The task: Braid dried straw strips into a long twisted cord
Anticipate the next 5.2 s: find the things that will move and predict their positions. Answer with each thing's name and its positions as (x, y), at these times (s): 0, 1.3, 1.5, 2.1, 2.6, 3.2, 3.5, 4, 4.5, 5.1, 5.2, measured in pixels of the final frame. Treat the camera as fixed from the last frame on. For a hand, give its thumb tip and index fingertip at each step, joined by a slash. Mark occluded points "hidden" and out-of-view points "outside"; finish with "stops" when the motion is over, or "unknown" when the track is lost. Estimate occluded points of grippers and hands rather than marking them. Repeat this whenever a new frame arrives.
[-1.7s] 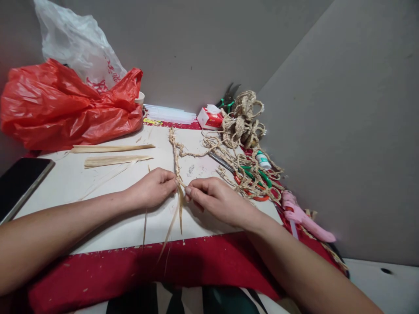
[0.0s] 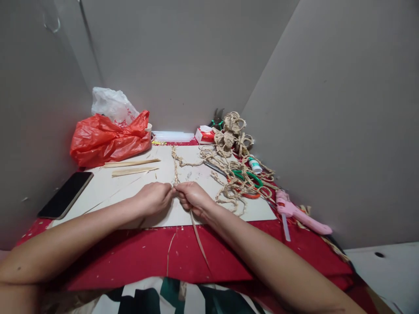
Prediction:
braided straw cord: (175, 172) (185, 170) stops
left hand: (174, 192)/(169, 198) (189, 185)/(184, 193) (188, 186)/(185, 194) (191, 187)/(185, 194) (191, 184)/(186, 191) (181, 191)/(177, 198) (184, 210)/(186, 208) (185, 183)/(186, 189) (189, 188)/(186, 196) (187, 190)/(187, 199) (186, 190)/(185, 199)
right hand: (174, 184)/(177, 191) (187, 189)/(184, 195) (189, 188)/(189, 196) (186, 201)/(185, 207) (185, 181)/(190, 194) (183, 185)/(185, 194) (182, 189)/(187, 195) (185, 186)/(188, 192) (188, 192)/(187, 200) (188, 194)/(188, 205) (187, 196)/(187, 206)

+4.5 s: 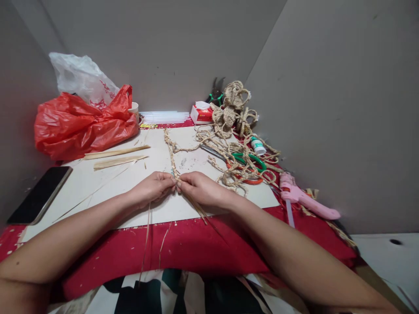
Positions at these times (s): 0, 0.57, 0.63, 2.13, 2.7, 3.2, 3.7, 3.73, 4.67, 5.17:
braided straw cord: (172, 160) (171, 160) (171, 161) (159, 149) (166, 163) (168, 162) stops
thin dried straw strip: (129, 158) (129, 158) (129, 158) (111, 164) (151, 182) (190, 198) (197, 206) (197, 208) (189, 229) (171, 219)
right hand: (179, 184)/(179, 194) (179, 188)/(179, 199) (178, 190)/(178, 201) (115, 169)/(115, 170) (200, 168)/(193, 167) (170, 172)/(177, 177) (177, 170)/(180, 176) (178, 170)/(181, 176) (176, 191)/(182, 201) (188, 173)/(188, 179)

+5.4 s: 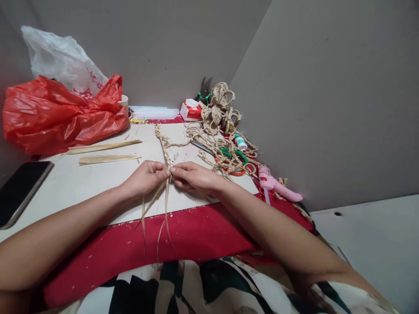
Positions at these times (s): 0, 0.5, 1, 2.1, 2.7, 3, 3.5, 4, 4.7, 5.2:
braided straw cord: (166, 154) (166, 156) (168, 156) (156, 162) (162, 158) (163, 156) stops
left hand: (176, 173)/(171, 182) (168, 177)/(171, 183) (173, 180)/(175, 184) (166, 178)/(164, 191) (171, 177)/(168, 186) (172, 177)/(166, 187) (176, 180)/(171, 186) (178, 175)/(176, 186) (168, 185)/(162, 191) (178, 206)/(171, 212)
right hand: (172, 170)/(174, 180) (166, 169)/(172, 182) (167, 171)/(181, 181) (164, 187)/(172, 187) (175, 178)/(182, 188) (171, 187)/(177, 197) (165, 221)/(179, 228) (169, 174)/(175, 189) (167, 178)/(178, 187) (167, 179)/(168, 185)

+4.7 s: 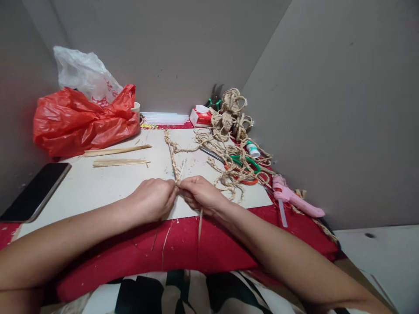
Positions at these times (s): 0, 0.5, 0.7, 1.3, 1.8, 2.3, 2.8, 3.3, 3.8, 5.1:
left hand: (176, 190)/(170, 196) (186, 212)/(179, 217) (175, 175)/(175, 184) (182, 183)/(177, 195) (180, 184)/(179, 193) (183, 184)/(175, 195) (183, 188)/(182, 195) (183, 187)/(180, 194) (183, 185)/(181, 193) (178, 221)/(177, 222)
right hand: (176, 184)/(186, 193) (175, 185)/(176, 190) (178, 181)/(180, 188) (182, 186)/(186, 196) (182, 189)/(185, 194) (179, 201)/(179, 204) (180, 168)/(189, 180) (200, 157)/(201, 165) (221, 143)/(223, 158) (173, 189)/(176, 197)

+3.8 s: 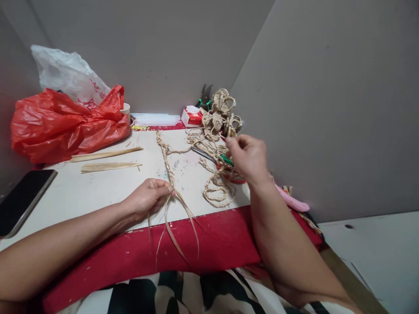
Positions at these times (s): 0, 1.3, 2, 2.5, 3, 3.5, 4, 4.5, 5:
left hand: (175, 189)/(173, 197) (171, 226)/(170, 226) (167, 187)/(168, 200) (173, 189)/(170, 201) (178, 193)/(174, 202) (177, 187)/(173, 197) (172, 192)/(172, 201) (160, 220)/(167, 210) (174, 184)/(170, 200)
right hand: (211, 145)/(214, 160) (165, 193)/(168, 201) (169, 191)/(173, 203) (177, 191)/(184, 202) (170, 213)/(174, 220) (178, 178)/(181, 189) (168, 186)/(180, 199) (166, 194)/(173, 204) (169, 192)/(171, 200)

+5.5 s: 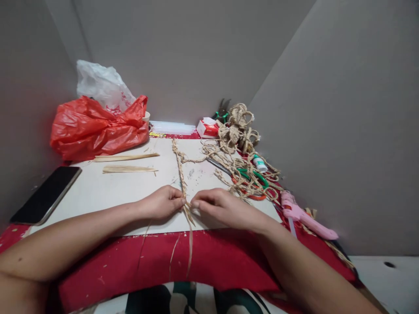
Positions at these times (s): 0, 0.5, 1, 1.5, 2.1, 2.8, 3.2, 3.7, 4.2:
braided straw cord: (181, 176) (172, 157) (177, 179) (177, 177) (178, 175) (182, 171) (176, 171) (174, 152) (166, 166)
wide dried straw strip: (126, 169) (117, 172) (136, 163) (213, 228) (186, 246) (178, 247) (182, 238) (172, 206) (83, 194)
left hand: (188, 202)/(181, 212) (181, 206)/(189, 207) (182, 204)/(175, 212) unknown
right hand: (196, 202)/(195, 210) (122, 170)/(123, 167) (129, 154)/(135, 148) (188, 203)/(186, 204) (176, 224)/(185, 225) (178, 213)/(181, 220) (183, 209)/(183, 218) (175, 177)/(176, 187) (171, 145)/(178, 148)

